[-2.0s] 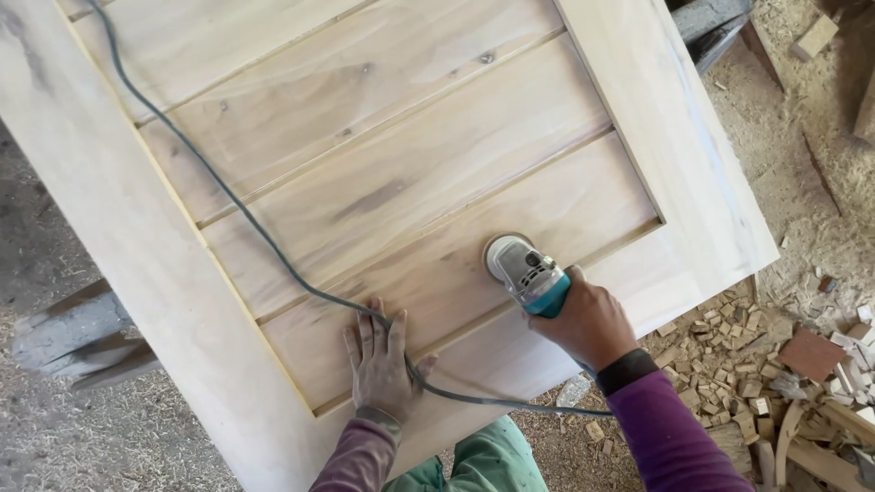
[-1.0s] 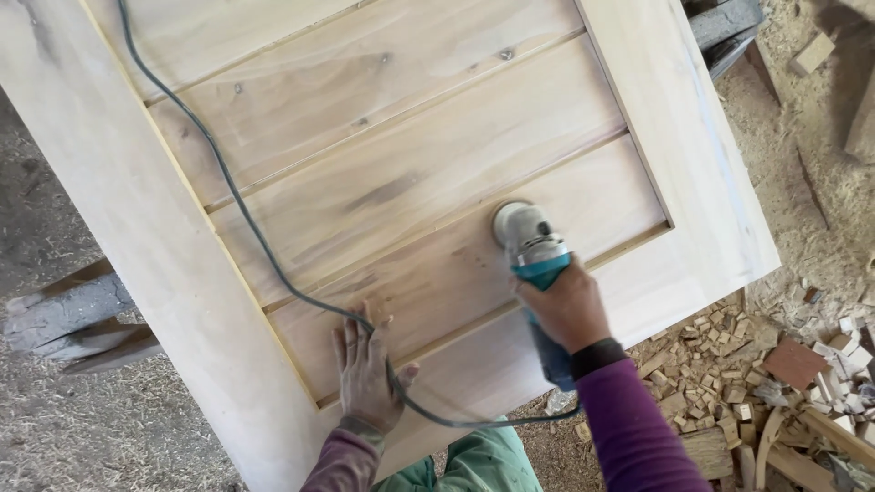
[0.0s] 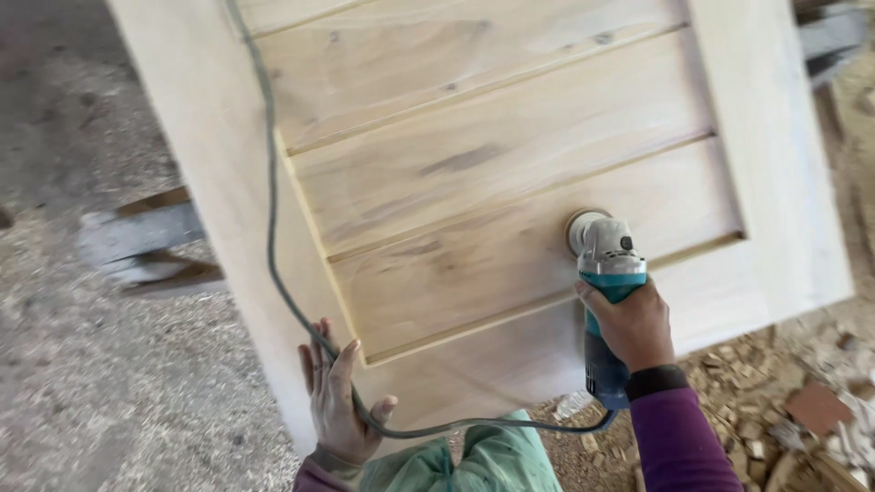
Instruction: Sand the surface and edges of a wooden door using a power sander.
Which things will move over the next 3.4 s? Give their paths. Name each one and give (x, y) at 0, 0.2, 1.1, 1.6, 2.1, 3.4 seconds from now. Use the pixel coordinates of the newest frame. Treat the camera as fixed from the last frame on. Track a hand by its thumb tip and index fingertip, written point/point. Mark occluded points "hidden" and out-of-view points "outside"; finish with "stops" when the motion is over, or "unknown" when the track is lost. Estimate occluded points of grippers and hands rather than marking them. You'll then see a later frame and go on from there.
teal and silver power sander: (611, 272) (514, 288) (433, 303) (377, 307) (402, 356) (408, 308)
gray power cord: (273, 272) (231, 269) (241, 277) (263, 272) (245, 265) (234, 241)
left hand: (391, 398)/(350, 340) (354, 397)/(312, 341) (338, 384)/(307, 340) (347, 372)/(314, 336) (345, 364)/(314, 326) (351, 320)/(318, 281)
right hand: (582, 286)/(614, 283) (494, 308)/(526, 302) (415, 329)/(452, 307) (355, 332)/(400, 309) (390, 386)/(426, 357) (412, 336)/(441, 297)

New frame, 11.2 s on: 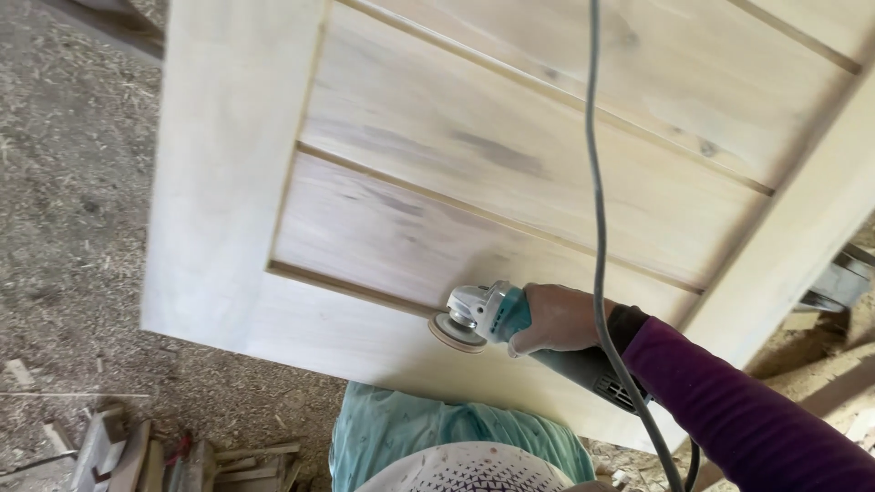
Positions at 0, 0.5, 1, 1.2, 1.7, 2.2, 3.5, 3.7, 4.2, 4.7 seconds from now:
teal and silver power sander: (506, 313) (372, 273) (451, 293) (546, 327) (696, 386) (757, 445) (744, 488) (724, 451) (731, 383) (687, 391)
gray power cord: hidden hidden (575, 222) (554, 246) (492, 284) (471, 257) (537, 268) (516, 275) (530, 316) (474, 359)
right hand: (515, 355)/(527, 322) (374, 308)/(394, 282) (456, 335)/(470, 296) (554, 370)/(549, 335) (705, 429)/(705, 397) (737, 455)/(721, 404) outside/(749, 475) (725, 475)/(718, 444) (725, 402)/(714, 379) (706, 405)/(705, 378)

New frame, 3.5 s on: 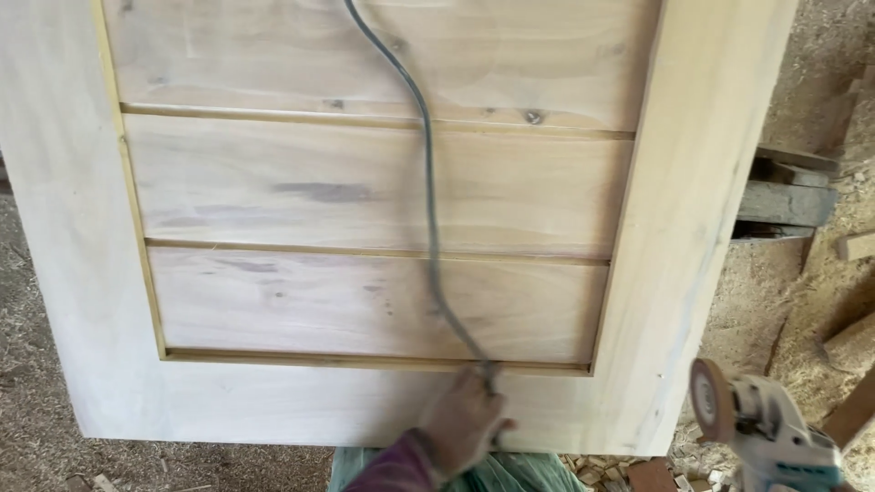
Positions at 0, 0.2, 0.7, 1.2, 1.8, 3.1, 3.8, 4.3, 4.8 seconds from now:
teal and silver power sander: (790, 462) (730, 422) (653, 345) (664, 361) (275, 459) (424, 443) (584, 457) (332, 427) (161, 443)
gray power cord: (435, 273) (394, 288) (356, 331) (225, 395) outside (115, 334) (147, 351) outside outside
left hand: (516, 428)/(491, 414) (465, 430)/(433, 426) outside outside outside (256, 437)/(239, 399) (284, 453)/(269, 415) outside outside
right hand: (809, 485)/(798, 444) (731, 452)/(727, 415) (642, 369)/(644, 344) (682, 373)/(682, 342) (242, 483)/(299, 450) (394, 459)/(442, 454) (550, 454)/(567, 452) (307, 443)/(353, 441) (145, 472)/(192, 446)

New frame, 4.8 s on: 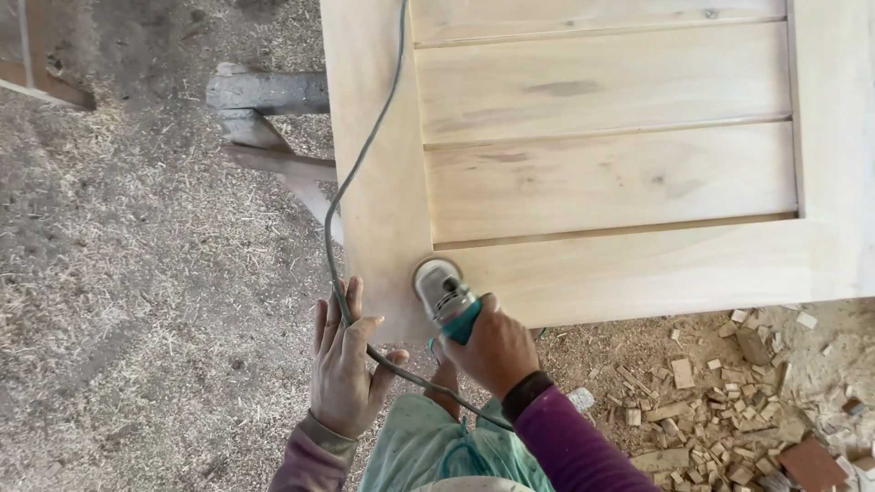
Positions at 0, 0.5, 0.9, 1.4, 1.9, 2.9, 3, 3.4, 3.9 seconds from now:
teal and silver power sander: (455, 312) (527, 330) (613, 322) (763, 305) (864, 325) (605, 328) (576, 332) (463, 345) (529, 361)
gray power cord: (328, 224) (364, 231) (411, 230) (474, 214) (489, 211) (382, 239) (375, 239) (342, 237) (392, 243)
left hand: (403, 353)/(378, 319) (450, 351)/(425, 318) (512, 338)/(485, 309) (570, 321)/(543, 298) (580, 318)/(554, 295) (455, 368)/(430, 336) (442, 372)/(416, 340) (410, 365)/(385, 333) (454, 365)/(408, 296)
right hand: (447, 339)/(480, 313) (517, 349)/(548, 336) (599, 340)/(633, 331) (737, 314)/(769, 316) (833, 324)/(839, 331) (586, 346)/(622, 340) (558, 351)/(601, 339) (463, 364)/(488, 344) (529, 384)/(554, 361)

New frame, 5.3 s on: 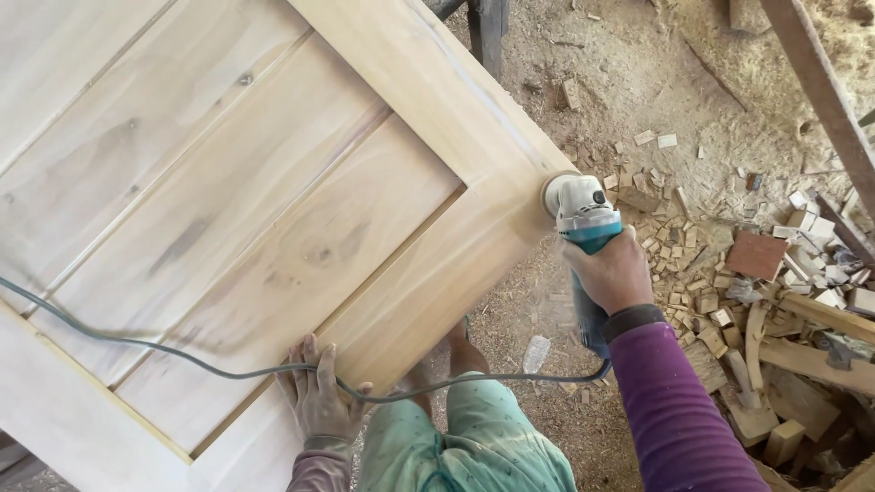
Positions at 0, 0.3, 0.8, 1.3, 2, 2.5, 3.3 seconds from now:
teal and silver power sander: (589, 227) (513, 289) (337, 406) (495, 249) (486, 96) outside (451, 86)
gray power cord: (226, 374) (216, 381) (101, 410) (185, 311) (242, 189) (308, 174) hidden
left hand: (371, 383)/(329, 343) (363, 385)/(321, 344) (298, 462)/(248, 439) (398, 360)/(348, 327) (480, 240)/(436, 242) (517, 189)/(505, 161) unknown
right hand: (566, 246)/(592, 244) (496, 310)/(539, 294) (358, 425)/(368, 373) (484, 276)/(518, 246) (500, 119)/(505, 79) outside (488, 91)/(445, 56)

